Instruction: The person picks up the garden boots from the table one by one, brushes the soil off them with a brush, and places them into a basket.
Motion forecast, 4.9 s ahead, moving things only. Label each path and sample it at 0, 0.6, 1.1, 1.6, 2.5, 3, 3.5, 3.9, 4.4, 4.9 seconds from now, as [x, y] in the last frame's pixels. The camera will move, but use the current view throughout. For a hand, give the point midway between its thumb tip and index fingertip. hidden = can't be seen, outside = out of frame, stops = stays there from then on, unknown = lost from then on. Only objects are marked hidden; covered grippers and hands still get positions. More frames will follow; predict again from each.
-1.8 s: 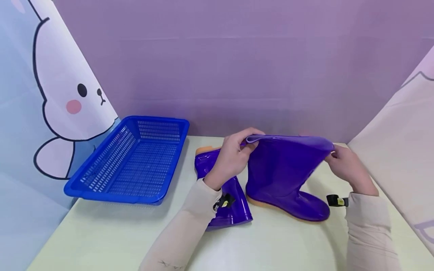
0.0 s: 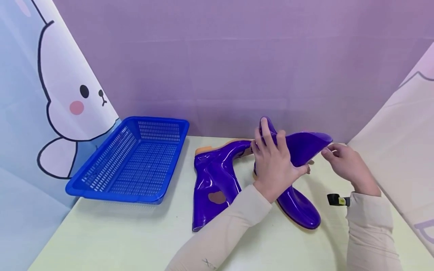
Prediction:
purple rubber boot: [290, 177] [282, 171] [281, 167] [274, 167] [269, 165] stops
pink cleaning brush: [327, 149] [322, 141] [323, 140] [319, 139] [280, 139] [278, 144] [284, 142] [283, 138] [277, 142] [286, 142]
brown soil patch: hidden hidden hidden [277, 138] [266, 137] stops
left hand: [296, 150] [282, 153] [276, 146] [263, 141] [250, 130] stops
right hand: [322, 150] [327, 150] [327, 149] [323, 148] [287, 154] [285, 158] [293, 156] [291, 153] [285, 155] [294, 155]

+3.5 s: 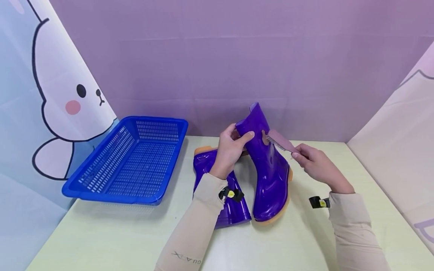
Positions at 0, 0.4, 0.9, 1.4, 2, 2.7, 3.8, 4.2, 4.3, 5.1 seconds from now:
pink cleaning brush: [283, 142] [283, 138] [277, 142] [285, 142] [278, 141] [282, 144] [281, 144] [284, 145] [287, 144] [284, 152]
brown soil patch: [265, 139] [267, 138] [263, 139] [265, 139] [264, 139] [263, 138] [262, 139] [265, 140] [267, 140] [274, 150]

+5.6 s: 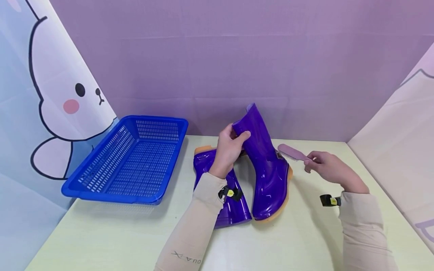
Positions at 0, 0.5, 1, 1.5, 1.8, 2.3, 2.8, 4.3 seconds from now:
pink cleaning brush: [295, 154] [303, 148] [303, 148] [303, 147] [303, 147] [304, 147] [305, 147] hidden
brown soil patch: [280, 156] [289, 166] stops
left hand: [247, 130] [247, 130] [251, 132] [264, 156] [265, 164] [266, 163] [266, 157] unknown
right hand: [304, 165] [310, 158] stops

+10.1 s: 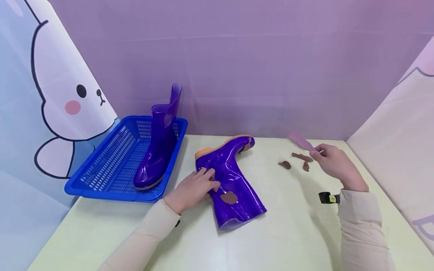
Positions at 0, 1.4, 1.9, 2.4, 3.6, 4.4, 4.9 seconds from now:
purple rubber boot: [227, 180] [248, 146] [239, 143] [236, 138] stops
pink cleaning brush: [304, 144] [305, 143] [305, 143] [304, 143] [267, 131] [252, 137] [257, 133]
left hand: [213, 194] [227, 142] [218, 139] [220, 141] [225, 131] [227, 130] [226, 125]
right hand: [310, 153] [310, 152] [311, 152] [309, 152] [273, 146] [258, 150] [264, 146]

